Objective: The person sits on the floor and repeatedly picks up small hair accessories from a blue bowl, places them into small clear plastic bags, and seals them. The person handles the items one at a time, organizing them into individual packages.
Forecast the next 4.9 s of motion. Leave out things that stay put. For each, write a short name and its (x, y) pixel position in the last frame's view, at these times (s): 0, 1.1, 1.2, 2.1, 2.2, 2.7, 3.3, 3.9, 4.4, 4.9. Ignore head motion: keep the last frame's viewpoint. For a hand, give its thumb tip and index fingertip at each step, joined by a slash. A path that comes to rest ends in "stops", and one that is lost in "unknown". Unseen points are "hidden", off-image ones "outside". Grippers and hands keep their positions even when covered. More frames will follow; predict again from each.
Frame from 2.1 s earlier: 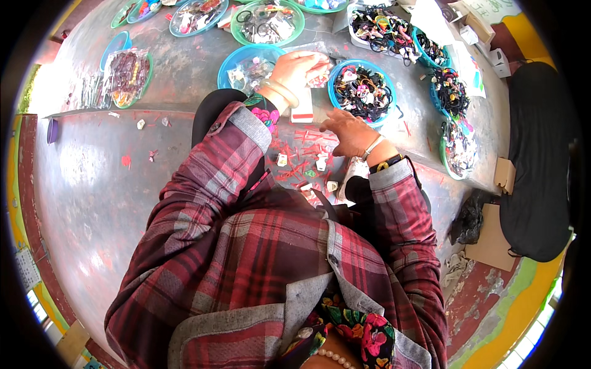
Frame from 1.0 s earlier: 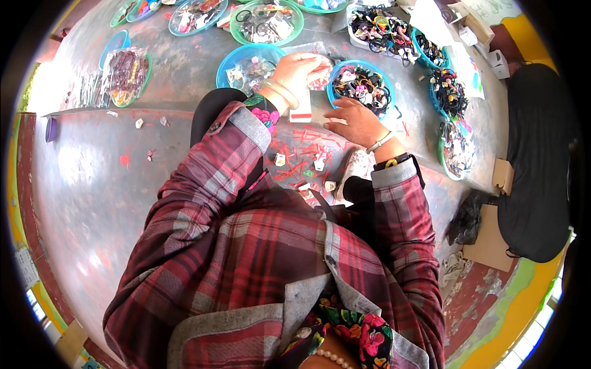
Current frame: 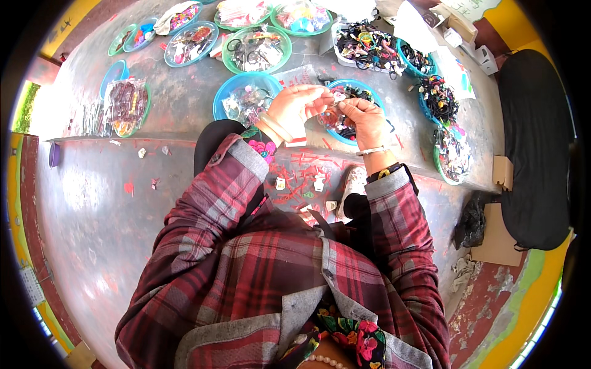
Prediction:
left hand: (315, 89)/(325, 90) (322, 97)/(329, 98) (322, 97)/(329, 99) (317, 91)/(328, 94) (319, 93)/(327, 96) (320, 94)/(325, 95) (326, 97)/(333, 99) (328, 95)/(336, 99) (332, 107)/(331, 110) (326, 95)/(331, 106)
right hand: (343, 104)/(342, 105) (344, 104)/(341, 100) (344, 104)/(342, 98) (347, 105)/(342, 101) (346, 106)/(340, 101) (351, 95)/(349, 88) (340, 106)/(341, 106) (346, 103)/(350, 104) (346, 107)/(344, 108) (359, 95)/(355, 101)

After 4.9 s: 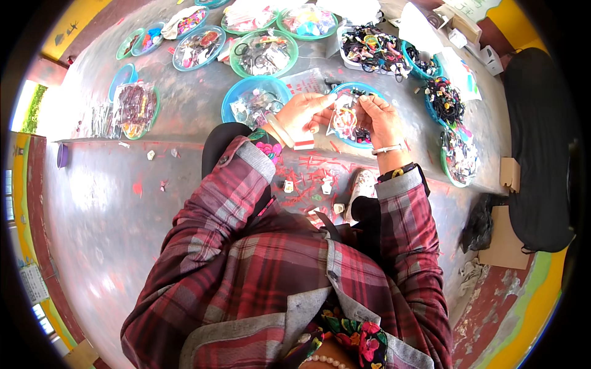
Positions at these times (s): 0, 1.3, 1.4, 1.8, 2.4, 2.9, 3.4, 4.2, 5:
small clear bag filled with pink and white hair ties: (344, 115) (265, 115) (266, 111) (266, 111) (266, 111) (266, 111) (266, 111) hidden hidden
stack of empty plastic bags with red strip: (304, 142) (304, 142) (304, 142) (304, 142) (305, 131) (358, 128) (383, 145) (355, 138) (358, 138)
left hand: (332, 97)/(337, 108) (260, 108)/(261, 108) (263, 118)/(265, 119) (291, 144)/(289, 147) (292, 143)/(291, 144) (309, 126)/(310, 123) (328, 119)/(334, 117) (326, 129)/(331, 129) (326, 129)/(332, 126)
right hand: (364, 97)/(360, 103) (351, 105)/(346, 102) (352, 105)/(345, 103) (364, 98)/(356, 97) (363, 100)/(354, 101) (350, 102)/(349, 102) (336, 109)/(332, 105) (340, 115)/(340, 101) (334, 116)/(337, 102)

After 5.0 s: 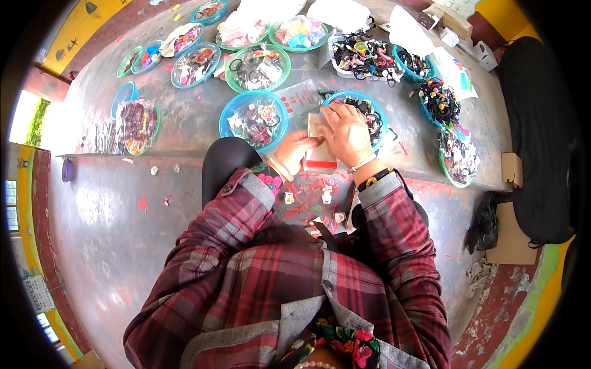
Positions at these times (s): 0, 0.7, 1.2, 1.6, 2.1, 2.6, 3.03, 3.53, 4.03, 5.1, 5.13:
stack of empty plastic bags with red strip: (321, 145) (322, 147) (320, 146) (323, 146) (323, 150) (320, 154) (314, 147) (300, 141) (302, 152) stops
single clear plastic bag with red strip: hidden hidden hidden (325, 136) (326, 141) (325, 142) (349, 113) (338, 116) (322, 116) stops
left hand: (319, 139)/(325, 136) (322, 140)/(328, 137) (320, 140)/(326, 137) (327, 150)/(333, 141) (325, 153)/(334, 143) (325, 154)/(332, 145) (313, 151)/(316, 142) (304, 143)/(300, 134) (322, 115)/(317, 92) (313, 124)/(317, 126) (313, 124)/(317, 126)
right hand: (325, 126)/(327, 113) (326, 130)/(327, 113) (326, 127)/(326, 118) (334, 124)/(335, 123) (340, 113)/(341, 112) (341, 110)/(342, 109) (373, 99)/(371, 99) (364, 106)/(361, 106) (347, 113)/(344, 114) (331, 124)/(327, 125) (330, 124)/(327, 125)

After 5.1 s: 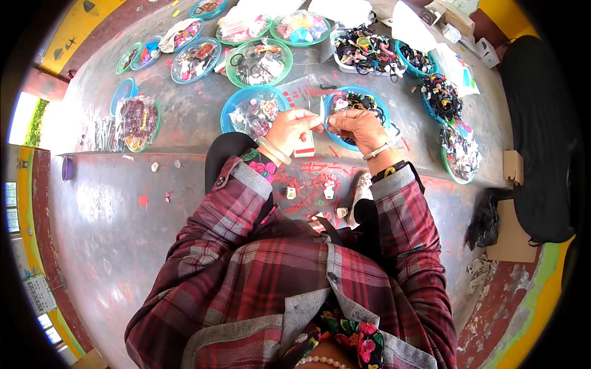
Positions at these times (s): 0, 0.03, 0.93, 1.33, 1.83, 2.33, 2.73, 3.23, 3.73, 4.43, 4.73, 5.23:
single clear plastic bag with red strip: (322, 113) (322, 113) (323, 116) (323, 117) (321, 119) (322, 115) (326, 112) (322, 122) (326, 120) (327, 128) stops
left hand: (317, 119)/(321, 121) (317, 120)/(321, 121) (317, 120)/(317, 123) (318, 117)/(323, 118) (318, 119)/(319, 120) (319, 118)/(319, 116) (319, 117)/(316, 112) (320, 117)/(329, 118) (321, 117)/(329, 119) (321, 122)/(328, 120) (324, 123)/(329, 122) (326, 132)/(327, 132)
right hand: (335, 120)/(331, 120) (334, 120)/(330, 120) (330, 123)/(332, 122) (331, 124)/(333, 121) (328, 126)/(327, 124) (327, 123)/(330, 122) (335, 116)/(339, 118) (324, 128)/(330, 120) (338, 119)/(339, 119) (337, 117)/(333, 106) (335, 120)/(332, 111) (340, 124)/(338, 119)

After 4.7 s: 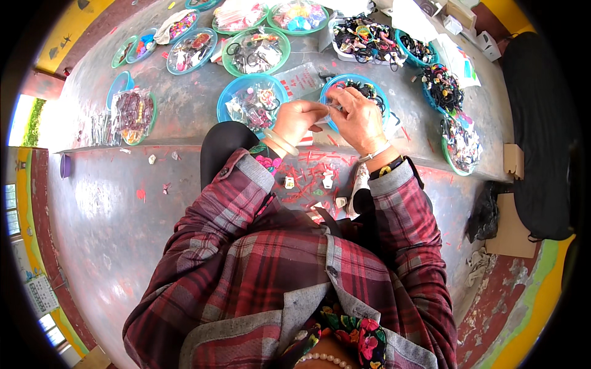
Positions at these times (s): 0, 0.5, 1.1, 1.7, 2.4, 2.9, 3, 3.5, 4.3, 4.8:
single clear plastic bag with red strip: (325, 115) (329, 114) (323, 110) (326, 109) (326, 110) (322, 111) (321, 111) (323, 109) (322, 110) (313, 92)
left hand: (322, 111)/(327, 109) (324, 119)/(326, 120) (315, 102)/(324, 102) (318, 104)/(328, 100) (315, 105)/(322, 105) (322, 111)/(332, 107) (323, 112)/(333, 108) (314, 102)/(324, 102) (320, 109)/(326, 106) (311, 92)/(316, 93)
right hand: (333, 107)/(331, 98) (338, 111)/(337, 107) (338, 108)/(333, 110) (342, 104)/(333, 109) (341, 101)/(329, 108) (336, 105)/(324, 111) (333, 107)/(320, 110) (338, 106)/(324, 106) (329, 127)/(326, 120) (327, 115)/(319, 104)

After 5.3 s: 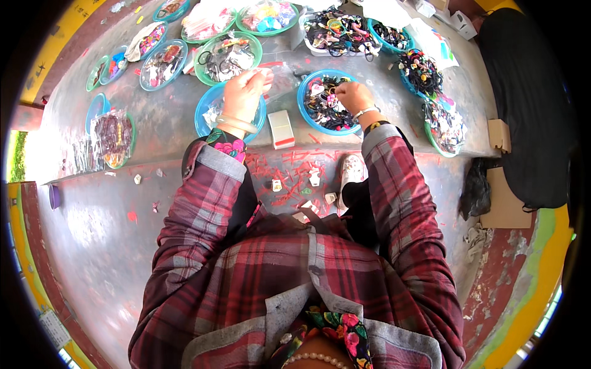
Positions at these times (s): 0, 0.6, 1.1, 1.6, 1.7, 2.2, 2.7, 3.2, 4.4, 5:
single clear plastic bag with red strip: (272, 73) (278, 74) (280, 78) (283, 79) (285, 80) (291, 85) (285, 93) (284, 98) (296, 105) (299, 112)
pink hair ties with small charms: hidden (338, 99) (348, 71) (324, 84) (322, 84) (309, 82) (299, 96) (299, 102) (314, 94) (309, 96)
left hand: (262, 72)/(268, 71) (270, 74)/(274, 76) (277, 79)/(280, 79) (279, 77)/(291, 79) (279, 79)/(292, 81) (286, 83)/(299, 83) (282, 89)/(291, 93) (279, 92)/(289, 94) (297, 101)/(301, 106) (302, 106)/(306, 111)
right hand: (340, 94)/(339, 92) (335, 100)/(340, 100) (357, 66)/(351, 63) (338, 79)/(327, 78) (336, 79)/(325, 77) (316, 84)/(307, 72) (320, 81)/(304, 80) (306, 97)/(298, 96) (320, 87)/(312, 79) (318, 88)/(309, 82)

